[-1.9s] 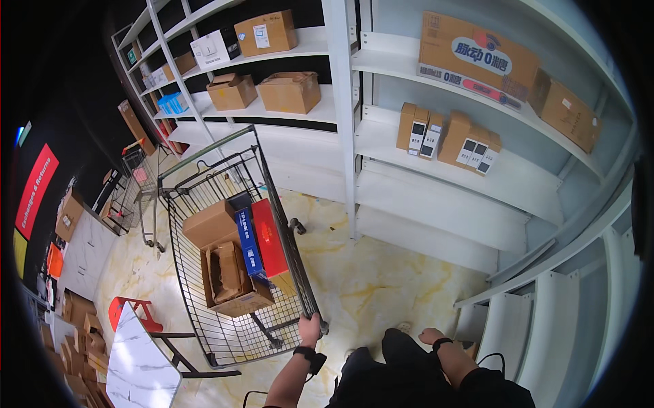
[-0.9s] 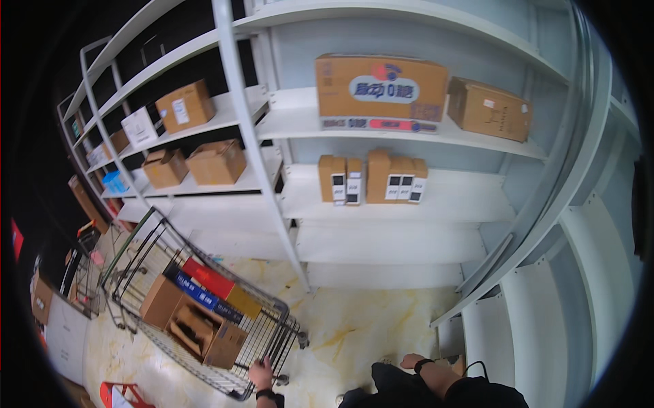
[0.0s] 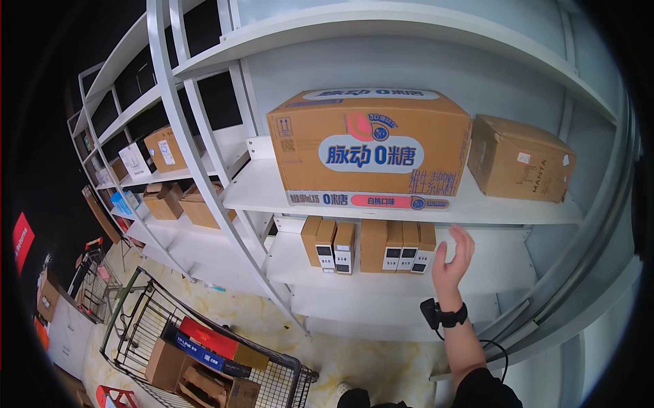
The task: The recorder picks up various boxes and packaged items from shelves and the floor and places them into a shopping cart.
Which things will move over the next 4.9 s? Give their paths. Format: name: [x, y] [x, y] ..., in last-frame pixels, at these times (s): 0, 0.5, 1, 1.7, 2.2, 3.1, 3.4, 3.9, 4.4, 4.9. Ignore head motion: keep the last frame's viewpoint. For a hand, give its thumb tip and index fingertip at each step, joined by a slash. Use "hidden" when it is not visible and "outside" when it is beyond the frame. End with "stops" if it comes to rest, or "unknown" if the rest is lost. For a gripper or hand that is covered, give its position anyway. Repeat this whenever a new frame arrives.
large Mizone drink carton: [370, 153] [378, 154] [368, 162] [175, 329] [223, 390] [222, 395] [226, 388] [240, 392] [251, 403] [257, 397]
left hand: outside [253, 283]/[244, 268] [267, 189]/[272, 177] outside outside outside outside outside outside outside
right hand: [447, 243]/[452, 230] [460, 195]/[465, 181] [466, 191]/[458, 175] [262, 317]/[247, 289] [260, 349]/[266, 354] [233, 366]/[237, 364] [246, 346]/[250, 341] [239, 354]/[244, 337] [223, 346]/[237, 341] [228, 349]/[243, 339]

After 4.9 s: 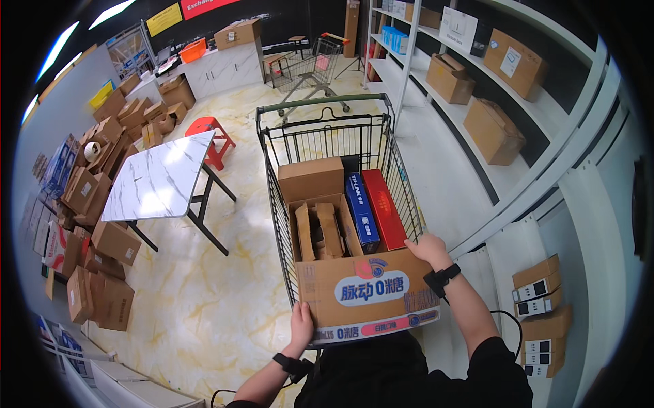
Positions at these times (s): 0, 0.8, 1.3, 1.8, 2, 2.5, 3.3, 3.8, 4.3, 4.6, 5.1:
wire shopping cart with green handle: [342, 214] [342, 214] [342, 214] [342, 214] [342, 214] [342, 214] [355, 210] [349, 210] [342, 209] [358, 206] [421, 221]
large Mizone drink carton: [368, 294] [366, 290] [370, 285] [364, 282] [362, 285] [354, 296] stops
left hand: [305, 305]/[307, 308] [324, 307]/[331, 310] [314, 305]/[325, 303] [305, 301]/[313, 301] [307, 303]/[313, 305] [342, 333]/[335, 315] [353, 343]/[347, 341] [345, 338]/[337, 335] [336, 338]/[331, 334] [339, 336]/[332, 330] [449, 338]/[449, 331]
right hand: [406, 242]/[421, 249] [412, 227]/[427, 235] [404, 225]/[423, 224] [392, 227]/[411, 225] [390, 235]/[407, 230] [394, 309]/[399, 298] [417, 306]/[417, 302] [521, 321]/[530, 318] [519, 288]/[541, 307] [525, 323]/[543, 335] unknown

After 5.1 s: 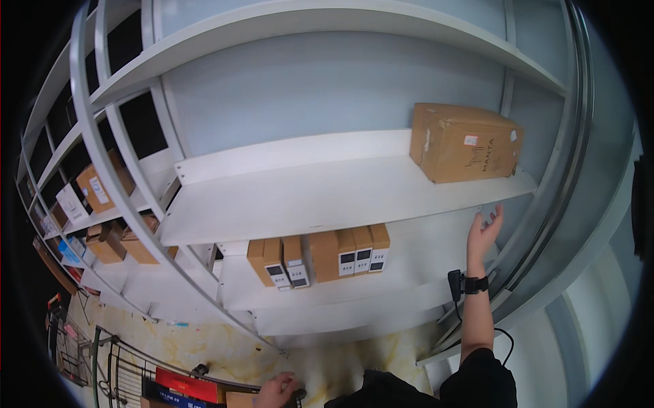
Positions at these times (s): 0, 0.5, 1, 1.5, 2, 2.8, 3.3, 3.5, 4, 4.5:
wire shopping cart with green handle: [179, 382] outside outside outside outside outside outside outside outside outside
brown MANTA cardboard box: [466, 144] [459, 152] [463, 154] [254, 239] outside outside outside outside outside outside
left hand: [296, 382]/[292, 377] [435, 200]/[417, 173] [438, 181]/[408, 151] [239, 389]/[173, 365] outside outside outside outside outside outside
right hand: [479, 215]/[499, 205] [517, 165]/[520, 162] [536, 172]/[522, 168] [436, 197]/[406, 186] [184, 362]/[182, 366] outside outside outside outside/[267, 406] [285, 407]/[293, 401]

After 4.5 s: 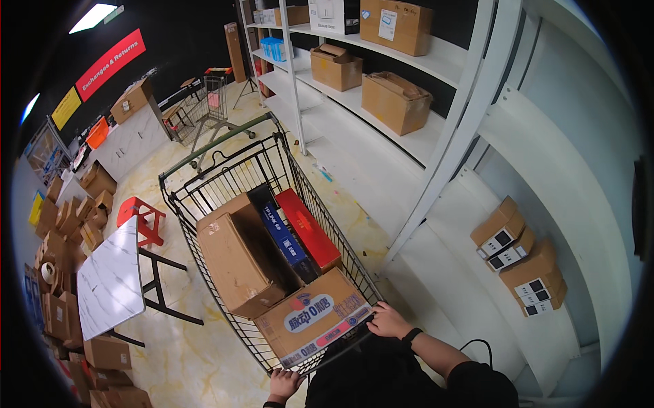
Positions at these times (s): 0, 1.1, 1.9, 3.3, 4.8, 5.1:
wire shopping cart with green handle: [266, 245] [280, 243] [262, 237] stops
smaller bunch of slim labeled boxes: [503, 236] [503, 236] [510, 275] [275, 314] [271, 318] [271, 318]
larger bunch of slim labeled boxes: [534, 280] [534, 280] [534, 280] [534, 280] [414, 284] [330, 292]
left hand: [304, 378]/[294, 379] [344, 337]/[341, 324] [494, 275]/[494, 248] [305, 322]/[288, 308] [380, 328]/[356, 296] [323, 324]/[291, 307]
right hand: [369, 324]/[377, 325] [429, 312]/[446, 299] [487, 297]/[496, 287] [341, 322]/[339, 309] [462, 291]/[450, 280] [369, 262]/[370, 259]

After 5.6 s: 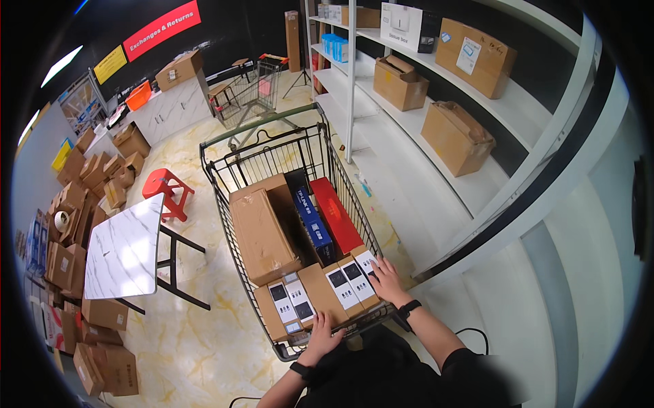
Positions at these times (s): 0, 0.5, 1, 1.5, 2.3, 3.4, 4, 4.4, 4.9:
wire shopping cart with green handle: [291, 224] [291, 224] [290, 228] [295, 227] [290, 225] [289, 208] [282, 216] [286, 217] [290, 218]
larger bunch of slim labeled boxes: [342, 285] [315, 284] stops
open carton with nested boxes: [458, 138] [458, 138] [458, 138] [458, 138] [458, 138] [458, 138] [495, 239] [453, 228] [343, 193]
left hand: [343, 330]/[325, 312] [327, 353]/[322, 341] [310, 355]/[305, 353] [313, 350]/[305, 350] [300, 334]/[290, 333] [331, 317]/[328, 315] [349, 312]/[335, 313] [350, 314]/[337, 315] [333, 318]/[329, 316]
right hand: [370, 279]/[373, 262] [393, 294]/[400, 284] [393, 297]/[398, 294] [393, 294]/[398, 294] [375, 300]/[382, 298] [453, 270]/[463, 264] [495, 253]/[501, 251] [460, 259]/[470, 260] [349, 225]/[359, 224]

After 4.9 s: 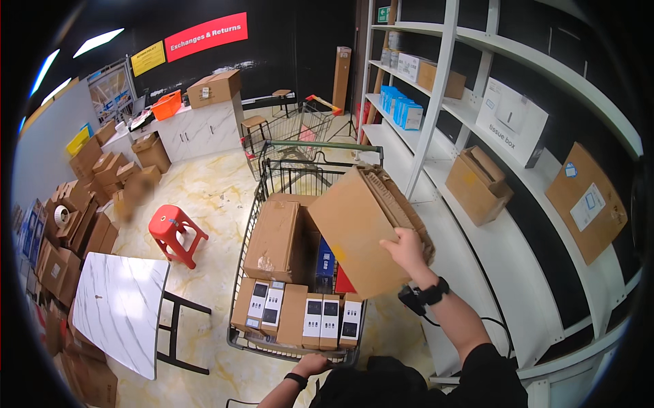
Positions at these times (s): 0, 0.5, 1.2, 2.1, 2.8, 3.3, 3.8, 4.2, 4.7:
open carton with nested boxes: [370, 231] [323, 232] [322, 230] [317, 236] [322, 240] [313, 195] [262, 209] [262, 217] [262, 215]
right hand: [381, 242]/[393, 243] [319, 213]/[324, 214] [306, 228]/[310, 229] [336, 247]/[349, 231] [344, 255]/[346, 257] [346, 213]/[349, 220] [284, 216]/[285, 223] [277, 223]/[284, 238] [356, 284]/[358, 283]

